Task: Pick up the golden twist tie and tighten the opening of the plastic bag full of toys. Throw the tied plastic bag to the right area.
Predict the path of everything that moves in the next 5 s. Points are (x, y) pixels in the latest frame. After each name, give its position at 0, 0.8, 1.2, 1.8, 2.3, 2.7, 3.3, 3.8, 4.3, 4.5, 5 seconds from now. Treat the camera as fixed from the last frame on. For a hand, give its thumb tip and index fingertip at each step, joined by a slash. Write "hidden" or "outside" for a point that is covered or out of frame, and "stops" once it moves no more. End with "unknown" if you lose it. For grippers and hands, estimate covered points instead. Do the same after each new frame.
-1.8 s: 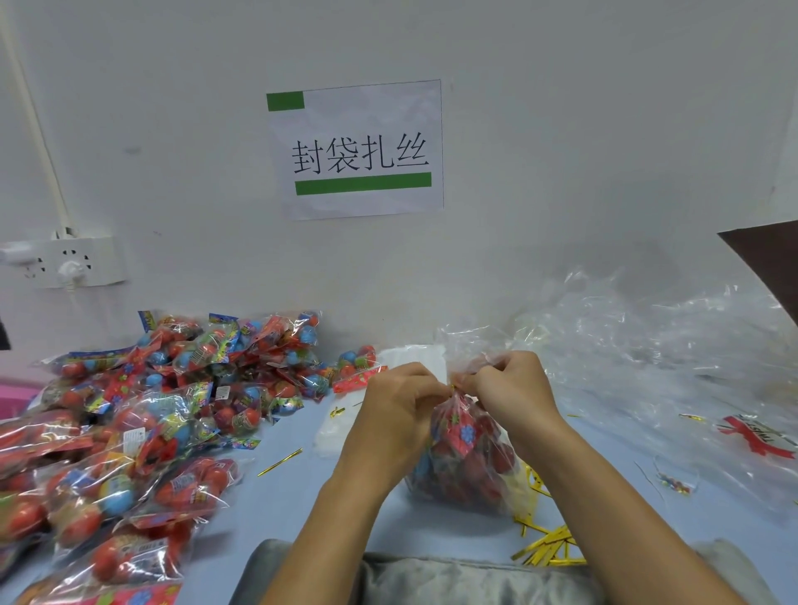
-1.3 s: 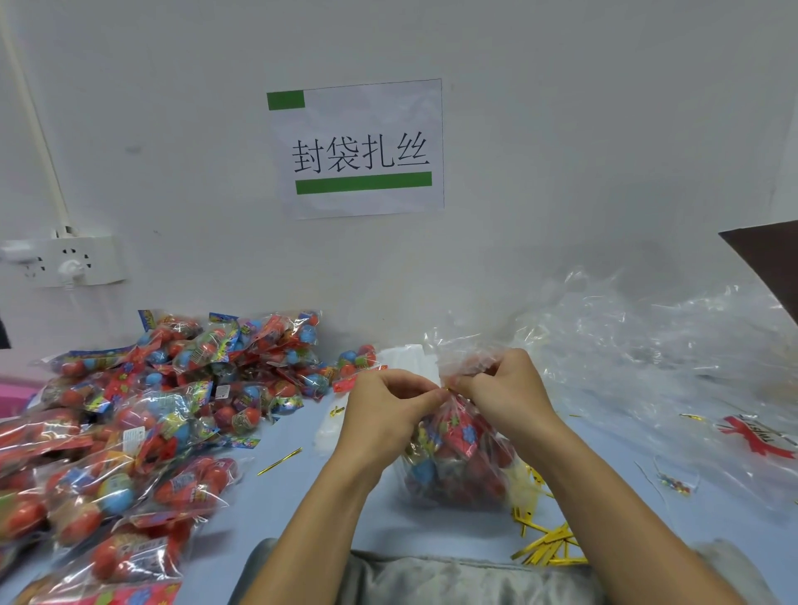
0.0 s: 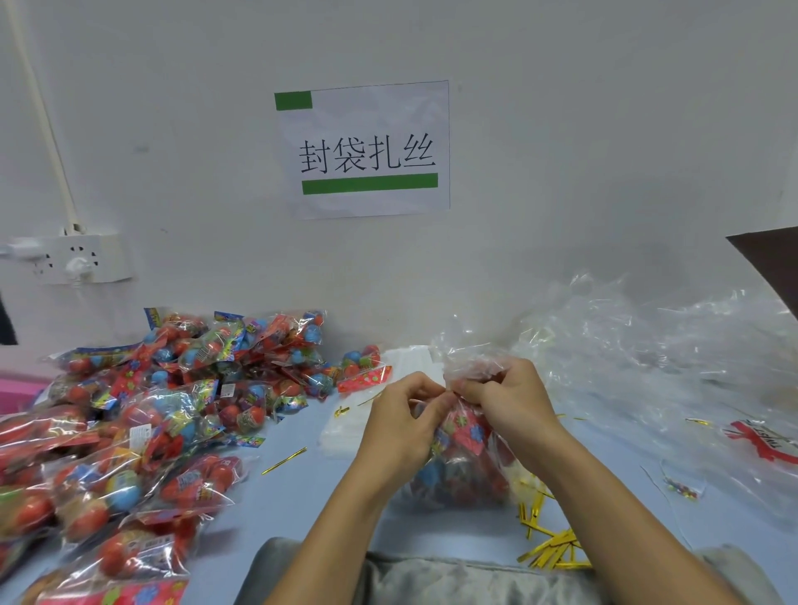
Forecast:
clear plastic bag full of toys: (461, 454) (453, 385) (435, 365) (432, 376) (446, 376) (622, 186) hidden hidden hidden hidden hidden
golden twist tie: (451, 393) (494, 335) (488, 339) (474, 321) (485, 332) (682, 194) hidden hidden hidden hidden hidden
large crumpled clear bag with red print: (678, 378) (678, 378) (678, 378) (678, 378) (678, 378) (678, 378) (678, 378) (678, 378) (709, 390) (706, 388) (725, 377)
left hand: (454, 391)/(456, 401) (431, 374)/(462, 378) (456, 373)/(398, 343) (395, 344)/(398, 347) (390, 347)/(396, 350) (393, 354)/(409, 354) (433, 371)/(446, 376) (454, 402)/(462, 395) (455, 413)/(467, 396) (455, 417)/(469, 398) (444, 398)/(461, 380)
right hand: (454, 383)/(447, 386) (503, 323)/(499, 329) (439, 340)/(432, 341) (434, 375)/(437, 346) (460, 405)/(454, 360) (605, 173)/(612, 191) (622, 301)/(607, 297) (667, 406)/(665, 379) outside outside (674, 322)/(647, 283)

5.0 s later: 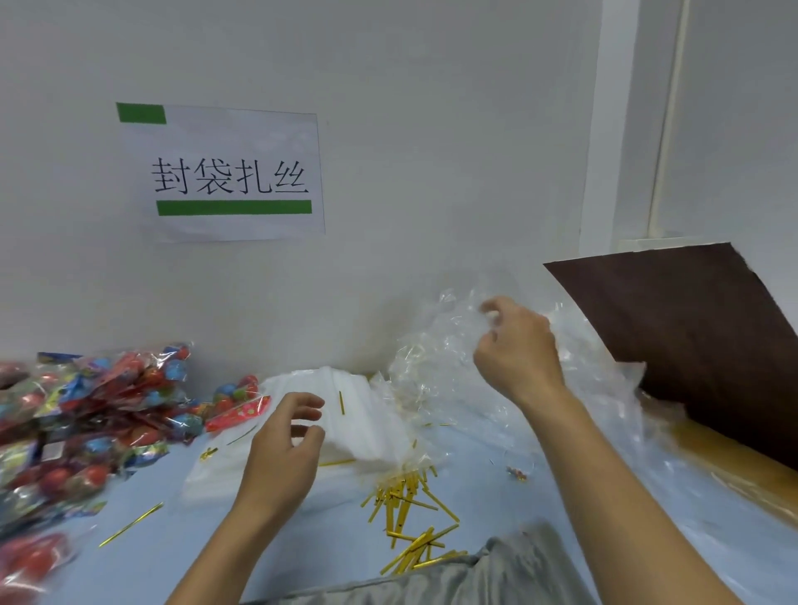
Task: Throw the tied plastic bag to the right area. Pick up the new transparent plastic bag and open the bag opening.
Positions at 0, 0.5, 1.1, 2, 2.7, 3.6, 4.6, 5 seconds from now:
transparent plastic bag: hidden (281, 417) (301, 409) (312, 419) (306, 400) (307, 452) (307, 462) (309, 448)
left hand: (313, 426)/(327, 406) (287, 411)/(296, 404) (291, 414)/(279, 408) (219, 443)/(234, 420) (214, 445)/(216, 423) (264, 438)/(263, 400) (239, 431)/(259, 407) (278, 430)/(286, 387)
right hand: (498, 338)/(480, 306) (317, 445)/(285, 381) (338, 402)/(329, 405) (381, 408)/(379, 386) (378, 416)/(368, 400) (342, 424)/(326, 403) (345, 427)/(339, 397) (313, 430)/(323, 395)

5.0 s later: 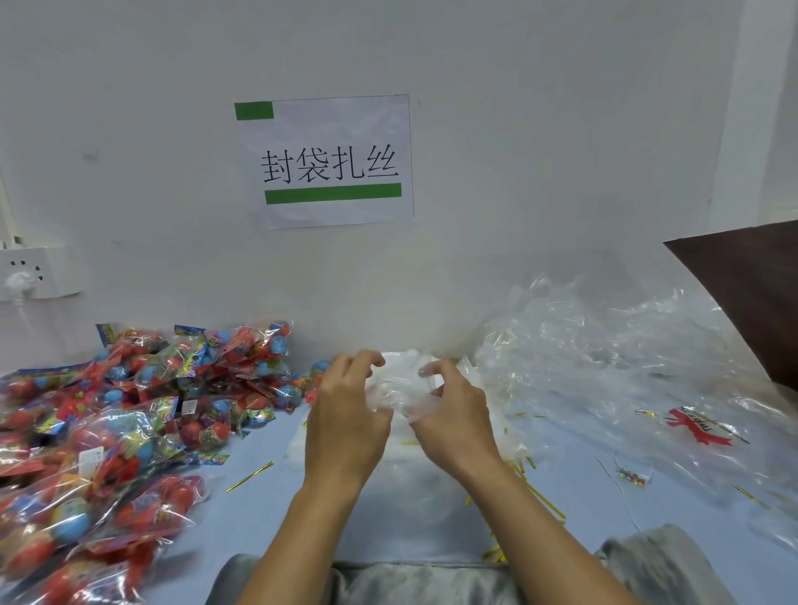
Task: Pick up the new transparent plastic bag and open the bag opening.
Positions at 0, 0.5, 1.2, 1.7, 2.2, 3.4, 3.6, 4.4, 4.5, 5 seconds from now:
transparent plastic bag: (404, 424) (417, 420) (400, 416) (418, 384) (409, 389) (506, 409) stops
packet of toy eggs with red header: (318, 377) (318, 377) (318, 377) (318, 377) (318, 377) (353, 358) (352, 361) (435, 368) (428, 370) (441, 377)
packet of toy eggs with red header: hidden hidden hidden hidden hidden (241, 344) (241, 344) (241, 344) (241, 344) (243, 324)
left hand: (377, 404)/(384, 363) (390, 388)/(342, 361) (345, 405)/(360, 371) (395, 404)/(384, 401) (417, 408)/(403, 392) (365, 359)/(345, 350) (347, 364)/(339, 364) (359, 343)/(366, 357) (304, 343)/(306, 342) (241, 324)/(242, 326)
right hand: (408, 407)/(417, 374) (446, 395)/(449, 378) (431, 387)/(431, 382) (458, 377)/(467, 374) (426, 385)/(438, 361) (399, 412)/(377, 408) (397, 410)/(376, 406) (422, 391)/(421, 369) (414, 397)/(411, 374) (404, 400)/(402, 380)

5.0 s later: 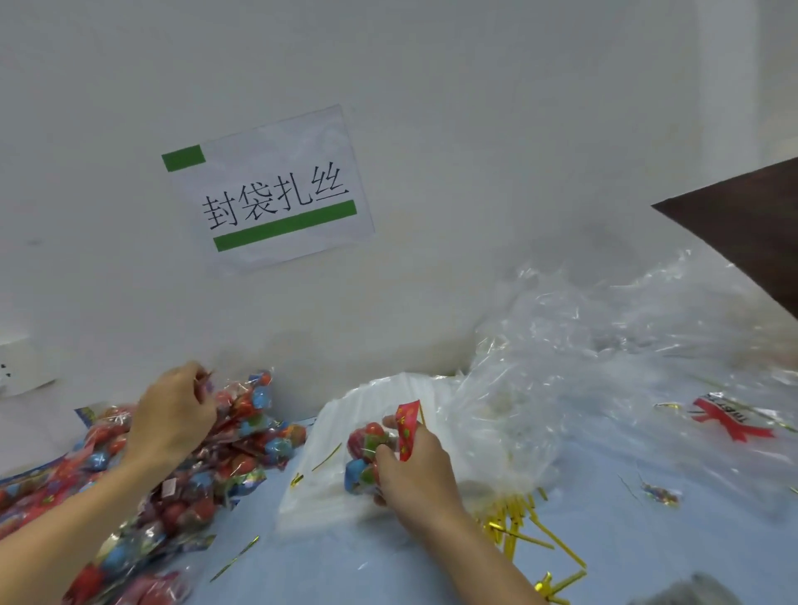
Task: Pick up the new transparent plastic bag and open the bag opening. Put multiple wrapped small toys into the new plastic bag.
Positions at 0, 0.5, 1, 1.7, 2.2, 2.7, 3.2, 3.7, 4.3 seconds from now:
packet of toy eggs with red header: (379, 452) (434, 412) (394, 428) (345, 457) (344, 468) (365, 453) (357, 447) (366, 457) (357, 453)
packet of toy eggs with red header: (206, 389) (378, 400) (377, 411) (369, 446) (363, 452) (388, 444) (377, 443) (387, 447) (381, 444)
left hand: (203, 389)/(204, 392) (421, 428)/(430, 431) (352, 422)/(361, 442) (353, 436)/(343, 421) (364, 413)/(350, 428) (366, 411)/(372, 412) (358, 412)/(367, 440) (358, 414)/(369, 435) (358, 406)/(368, 433)
right hand: (384, 447)/(383, 420) (428, 397)/(380, 406) (399, 409)/(385, 421) (380, 432)/(382, 422) (372, 423)/(366, 435) (393, 407)/(397, 440) (384, 415)/(385, 457) (382, 415)/(390, 458) (376, 411)/(381, 446)

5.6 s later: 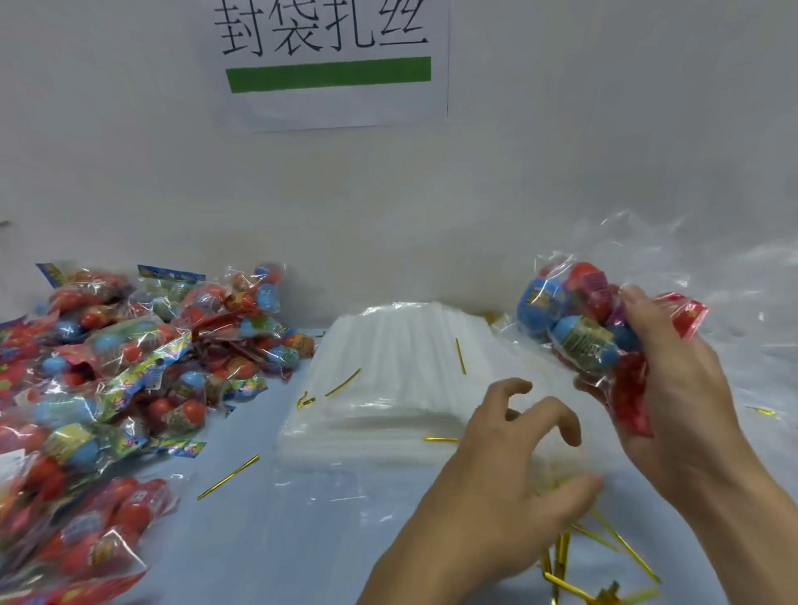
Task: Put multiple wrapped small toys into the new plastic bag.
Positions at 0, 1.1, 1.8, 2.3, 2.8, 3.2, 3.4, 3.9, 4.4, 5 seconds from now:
transparent plastic bag: (561, 405) (523, 392) (489, 410) (465, 392) (488, 423) (487, 423) (482, 361) (449, 364) (450, 368) (470, 368)
packet of toy eggs with red header: (605, 343) (622, 337) (570, 387) (538, 446) (521, 385) (497, 393) (514, 361) (483, 363) (470, 366) (491, 355)
packet of toy eggs with red header: (586, 299) (606, 286) (544, 335) (511, 406) (502, 361) (479, 371) (488, 338) (460, 331) (447, 332) (469, 322)
left hand: (610, 475)/(588, 442) (475, 373)/(454, 357) (401, 358)/(409, 373) (393, 354)/(400, 369) (472, 372)/(466, 383) (460, 350)/(470, 368) (483, 356)/(487, 366) (388, 320)/(403, 328) (397, 332)/(411, 321) (442, 335)/(440, 361)
right hand: (621, 288)/(596, 306) (657, 287)/(634, 305) (581, 335)/(543, 328) (518, 399)/(505, 399) (509, 341)/(515, 360) (456, 394)/(468, 366) (485, 355)/(498, 351) (464, 356)/(492, 356) (435, 378)/(457, 338) (456, 359)/(483, 356)

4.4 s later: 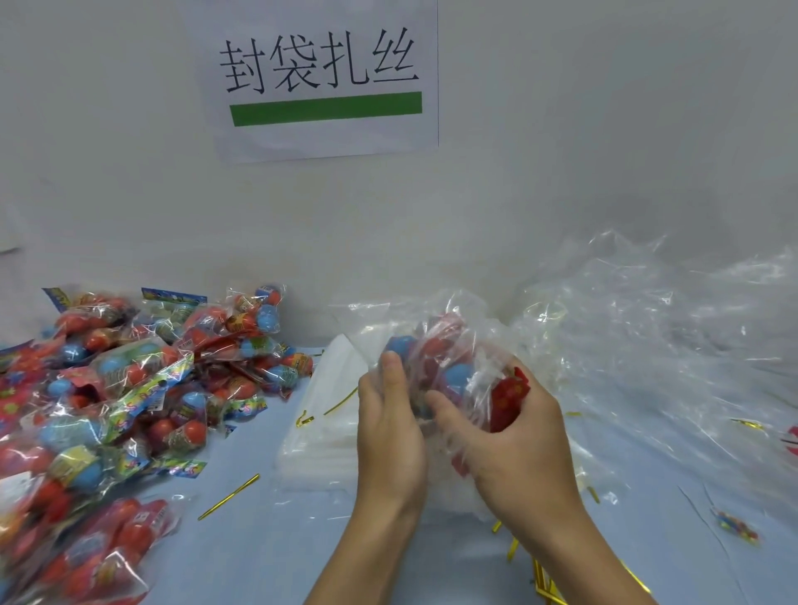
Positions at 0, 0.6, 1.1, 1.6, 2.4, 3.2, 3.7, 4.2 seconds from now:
transparent plastic bag: (443, 387) (462, 386) (478, 391) (480, 396) (476, 393) (491, 389) (496, 393) (492, 402)
packet of toy eggs with red header: (461, 384) (480, 373) (493, 375) (480, 404) (488, 368) (501, 366) (512, 368) (489, 380)
packet of toy eggs with red header: (439, 352) (459, 342) (476, 345) (467, 378) (470, 339) (481, 333) (493, 339) (470, 356)
left hand: (391, 353)/(405, 341) (434, 355)/(433, 379) (400, 339)/(359, 325) (459, 357)/(474, 361) (448, 370)/(457, 379) (447, 353)/(449, 385) (438, 365)/(449, 412) (421, 362)/(442, 390)
right hand: (428, 396)/(449, 357) (448, 378)/(473, 374) (464, 375)/(485, 380) (441, 411)/(443, 414) (462, 386)/(480, 389) (480, 364)/(502, 388) (496, 362)/(515, 388) (475, 370)/(487, 389)

